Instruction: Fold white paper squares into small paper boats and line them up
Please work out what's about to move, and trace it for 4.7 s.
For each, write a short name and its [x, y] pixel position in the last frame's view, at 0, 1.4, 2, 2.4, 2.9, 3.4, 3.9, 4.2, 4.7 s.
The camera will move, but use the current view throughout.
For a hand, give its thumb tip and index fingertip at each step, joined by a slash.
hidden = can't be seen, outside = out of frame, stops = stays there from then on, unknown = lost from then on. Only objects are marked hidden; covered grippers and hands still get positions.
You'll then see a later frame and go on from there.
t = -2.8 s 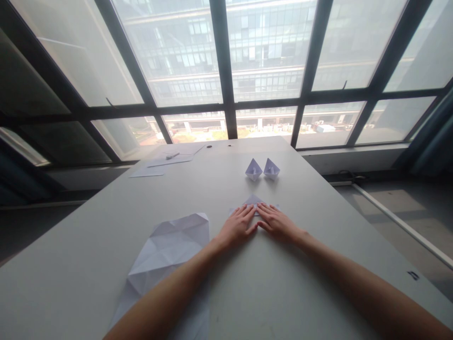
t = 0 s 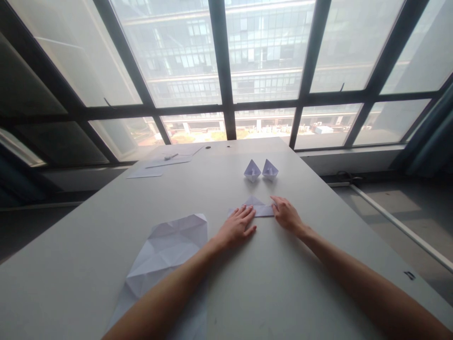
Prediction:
left hand: [256, 228]/[257, 211] [243, 211]/[241, 196] [238, 211]/[234, 206] [236, 209]/[235, 208] [238, 210]/[238, 210] [237, 210]/[238, 208] [234, 207]/[233, 203] [234, 205]/[234, 204] [238, 207]/[238, 207]

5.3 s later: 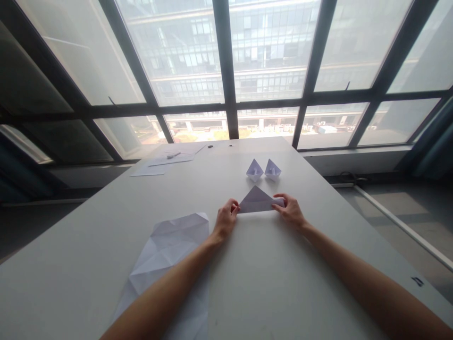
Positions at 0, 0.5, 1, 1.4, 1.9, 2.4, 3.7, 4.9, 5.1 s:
white paper folded into a triangle: [256, 201] [258, 204] [258, 206] [257, 208] stops
left hand: [239, 207]/[240, 207] [237, 210]/[244, 210] [241, 213]/[243, 213] [256, 223]/[257, 211] stops
right hand: [271, 204]/[273, 198] [274, 203]/[273, 196] [273, 204]/[272, 197] [271, 206]/[269, 201] [274, 205]/[275, 208] [272, 205]/[273, 208] [274, 207]/[268, 201] [271, 210]/[265, 199] [272, 209]/[269, 197]

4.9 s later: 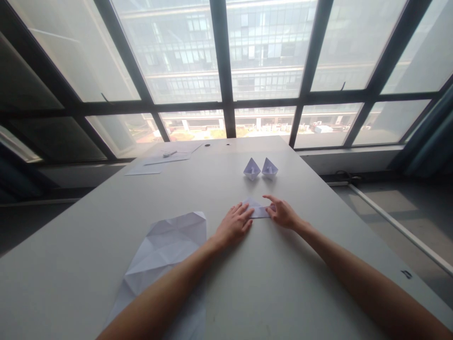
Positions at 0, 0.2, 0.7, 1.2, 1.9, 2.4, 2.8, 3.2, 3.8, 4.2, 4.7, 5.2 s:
white paper folded into a triangle: [254, 210] [254, 209] [253, 209] [253, 210] [254, 211] [251, 205] [253, 201] [253, 200] [251, 198] [253, 200] [255, 205] [255, 208]
left hand: [251, 221]/[255, 210] [251, 221]/[254, 210] [251, 222]/[253, 209] [241, 212]/[248, 203] [243, 214]/[249, 205] [237, 210]/[244, 200] [240, 208]/[240, 198] [242, 209]/[243, 204] [238, 203]/[239, 203] [240, 206]/[238, 202] [241, 211]/[245, 211] [241, 212]/[245, 215]
right hand: [267, 208]/[262, 197] [269, 208]/[266, 196] [268, 211]/[271, 208] [271, 212]/[271, 208] [270, 214]/[270, 209] [267, 204]/[268, 202] [274, 193]/[279, 191] [277, 194]/[277, 193] [268, 197]/[268, 198] [273, 196]/[273, 194] [274, 199]/[274, 196] [276, 200]/[274, 192]

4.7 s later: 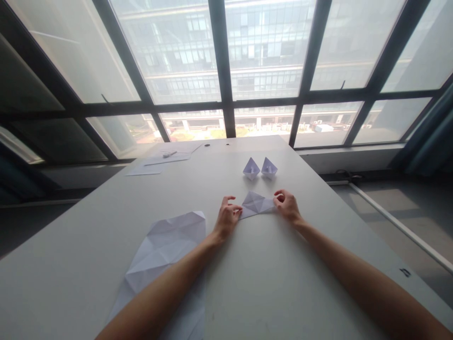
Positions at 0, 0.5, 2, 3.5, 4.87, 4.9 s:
white paper folded into a triangle: [254, 204] [254, 207] [253, 212] [250, 214] [252, 206] [252, 206]
left hand: [241, 210]/[244, 210] [240, 211]/[245, 215] [253, 224]/[258, 209] [244, 212]/[249, 204] [248, 214]/[246, 209] [248, 213]/[246, 209]
right hand: [274, 199]/[273, 195] [276, 200]/[273, 191] [255, 218]/[253, 204] [259, 215]/[257, 204] [262, 214]/[259, 206] [263, 213]/[259, 205]

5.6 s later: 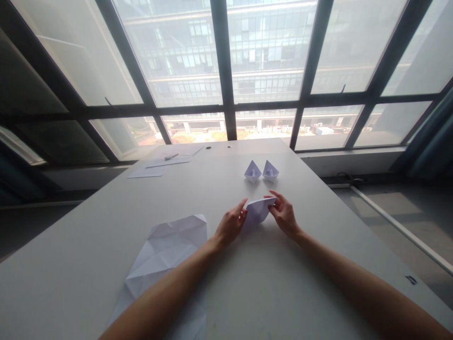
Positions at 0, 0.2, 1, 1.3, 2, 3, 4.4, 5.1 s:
white paper folded into a triangle: [257, 211] [256, 213] [252, 218] [251, 219] [253, 216] [252, 217] [252, 221] [253, 223]
left hand: [247, 211]/[249, 199] [245, 210]/[249, 200] [238, 219]/[249, 217] [247, 222]/[251, 222] [253, 221]/[254, 223] [255, 224]/[255, 229] [251, 225]/[250, 207] [254, 227]/[255, 208]
right hand: [268, 205]/[268, 191] [269, 204]/[263, 195] [257, 234]/[246, 220] [256, 233]/[247, 223] [257, 227]/[252, 223] [261, 224]/[257, 228] [255, 229]/[249, 212] [255, 228]/[249, 209]

